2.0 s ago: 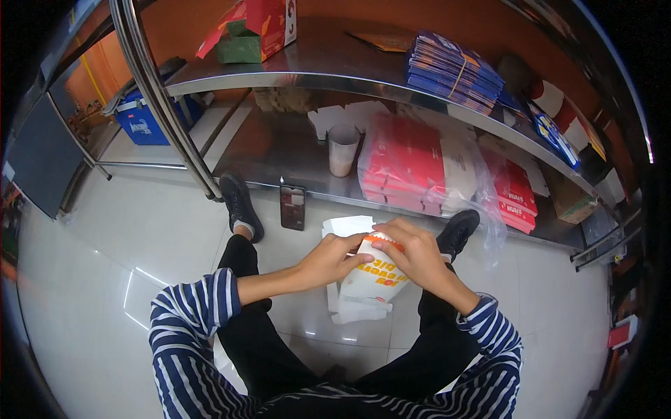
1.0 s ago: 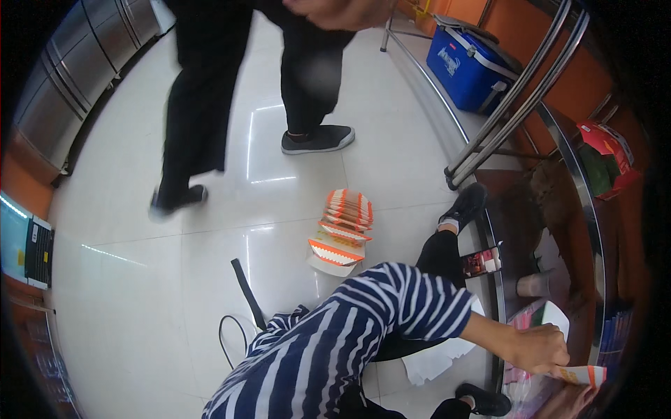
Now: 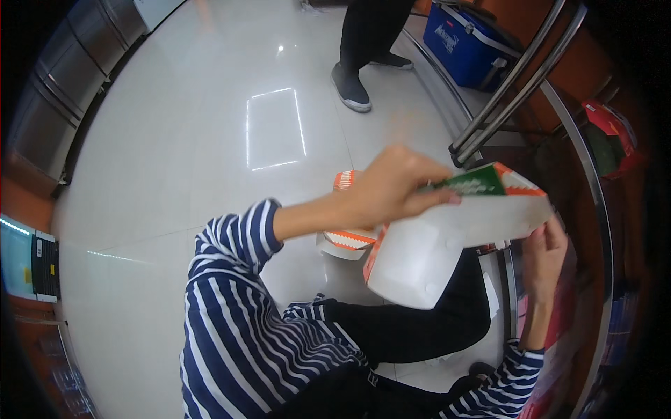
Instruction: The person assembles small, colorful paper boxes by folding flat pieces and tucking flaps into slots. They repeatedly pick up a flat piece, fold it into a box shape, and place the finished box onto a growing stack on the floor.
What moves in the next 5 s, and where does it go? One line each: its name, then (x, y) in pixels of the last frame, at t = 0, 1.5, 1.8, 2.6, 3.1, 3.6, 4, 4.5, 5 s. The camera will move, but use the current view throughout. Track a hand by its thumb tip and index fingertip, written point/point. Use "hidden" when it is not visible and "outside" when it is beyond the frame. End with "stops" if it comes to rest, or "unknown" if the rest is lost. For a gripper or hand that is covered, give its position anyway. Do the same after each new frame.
white, orange and green paper box: (461, 225) (403, 268) (402, 269) (397, 275) (388, 280) (356, 238) (348, 223) (343, 216) (336, 214)
stack of nested paper boxes: (346, 225) (356, 210) (359, 208) (357, 203) (355, 204) (357, 199) (356, 196) (361, 196) (361, 194)
left hand: (457, 202)/(450, 189) (356, 242)/(368, 227) (352, 248)/(356, 228) (347, 212)/(347, 193) (346, 205)/(353, 182) (355, 195)/(359, 186) (353, 189)/(367, 183) (356, 188)/(362, 181) (346, 196)/(354, 183)
right hand: (532, 226)/(526, 205) (456, 271)/(455, 264) (457, 271)/(455, 264) (436, 280)/(435, 271) (411, 300)/(413, 287) (394, 243)/(395, 228) (377, 227)/(376, 214) (365, 203)/(373, 202) (308, 223)/(321, 205)

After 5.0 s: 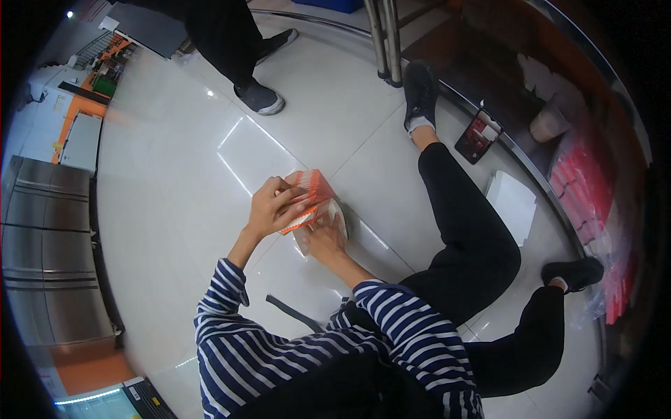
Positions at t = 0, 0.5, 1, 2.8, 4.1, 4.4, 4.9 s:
white, orange, green and yellow paper box: (513, 206) (513, 206) (513, 206) (513, 206) (557, 246) (542, 260) (555, 239)
left hand: (301, 209)/(300, 192) (302, 220)/(287, 181) (290, 185)/(282, 186) (298, 234)/(280, 167) (548, 247)/(566, 218) (576, 251)/(577, 239) (567, 259)/(567, 248)
right hand: (302, 240)/(303, 217) (309, 243)/(308, 219) (308, 243)/(306, 221) (420, 248)/(413, 237) (589, 281)/(586, 271) (602, 259)/(609, 243) (577, 256)/(577, 242)

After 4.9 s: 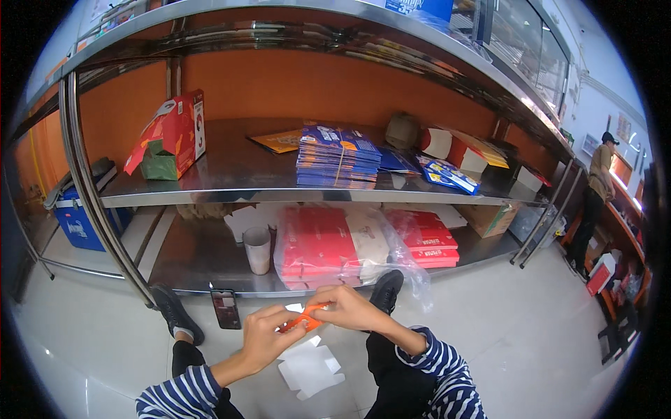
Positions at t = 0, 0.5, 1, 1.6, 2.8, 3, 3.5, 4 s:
white, orange, green and yellow paper box: (306, 319) (306, 315) (279, 297) (274, 294) (286, 305) (275, 298) (292, 285) (289, 294)
left hand: (304, 326)/(299, 321) (297, 329)/(293, 320) (296, 335)/(295, 325) (293, 332)/(292, 327) (241, 291)/(252, 271) (265, 299)/(265, 284) (279, 325)/(284, 302) (281, 330)/(288, 309)
right hand: (314, 314)/(308, 307) (316, 308)/(308, 298) (314, 328)/(304, 319) (304, 334)/(300, 321) (310, 292)/(305, 284) (302, 309)/(296, 302) (304, 313)/(300, 307) (303, 317)/(299, 312)

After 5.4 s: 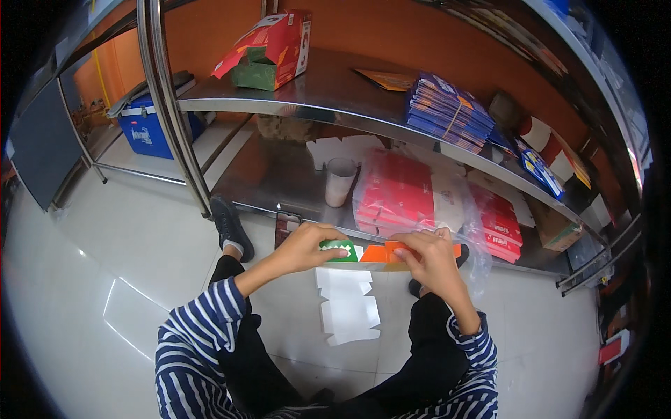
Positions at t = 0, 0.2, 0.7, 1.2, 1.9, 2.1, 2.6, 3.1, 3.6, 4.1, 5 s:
white, orange, green and yellow paper box: (369, 255) (370, 250) (362, 255) (359, 253) (354, 244) (353, 243) (356, 243) (356, 244) (353, 242) (352, 243) (345, 206)
left hand: (345, 255)/(348, 240) (355, 251)/(355, 239) (355, 269)/(358, 264) (361, 273)/(363, 270) (351, 271)/(359, 270) (350, 270)/(356, 270) (353, 268)/(359, 269) (350, 270)/(357, 269) (347, 271)/(353, 270) (349, 277)/(353, 275) (322, 253)/(327, 231)
right hand: (402, 251)/(400, 243) (397, 250)/(397, 242) (380, 274)/(374, 272) (373, 280)/(369, 274) (369, 275)/(363, 270) (367, 273)/(362, 268) (371, 269)/(366, 265) (368, 271)/(363, 265) (367, 271)/(362, 266) (364, 271)/(365, 261) (383, 239)/(380, 220)

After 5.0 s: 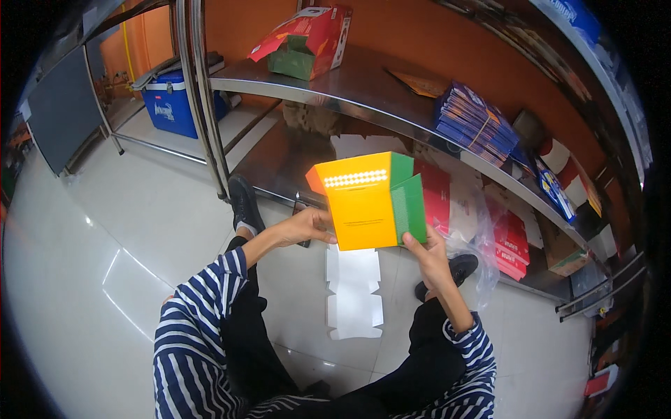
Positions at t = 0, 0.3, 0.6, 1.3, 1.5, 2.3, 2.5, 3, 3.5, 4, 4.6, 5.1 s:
white, orange, green and yellow paper box: (367, 201) (365, 224) (341, 258) (375, 243) (376, 244) (375, 221) (372, 218) (370, 226) (378, 244) (369, 253) (361, 253) (369, 250)
left hand: (338, 245)/(345, 224) (343, 217)/(351, 181) (362, 248)/(367, 235) (365, 262)/(364, 262) (366, 263)/(362, 263) (359, 259)/(355, 259) (357, 255)/(352, 254) (356, 257)/(353, 256) (363, 255)/(365, 252) (379, 253)/(383, 236) (372, 260)/(380, 232) (360, 230)/(360, 229)
right hand: (401, 238)/(399, 220) (378, 253)/(384, 240) (373, 260)/(378, 240) (384, 256)/(378, 247) (385, 257)/(379, 247) (380, 264)/(376, 242) (376, 262)/(372, 239) (372, 263)/(369, 240) (377, 264)/(375, 242) (391, 261)/(391, 234) (383, 262)/(381, 247) (402, 265)/(399, 258)

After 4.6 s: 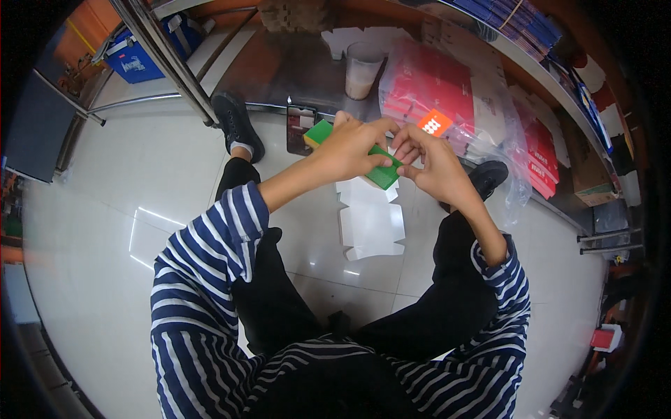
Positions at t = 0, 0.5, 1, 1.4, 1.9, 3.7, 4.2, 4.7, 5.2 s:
white, orange, green and yellow paper box: (372, 159) (382, 154) (384, 153) (397, 122) (392, 113) (382, 164) (385, 158) (381, 102) (380, 105)
left hand: (387, 167)/(394, 131) (367, 130)/(367, 129) (379, 121)/(374, 115) (390, 145)/(393, 129) (390, 161)/(397, 147) (385, 140)/(390, 128) (384, 159)/(390, 137) (378, 151)/(374, 147) (384, 151)/(372, 151)
right hand: (401, 169)/(397, 150) (425, 173)/(420, 164) (410, 139)/(411, 130) (418, 155)/(412, 144) (409, 155)/(410, 139) (427, 123)/(422, 122) (414, 126)/(411, 128) (409, 143)/(406, 136) (413, 143)/(411, 137)

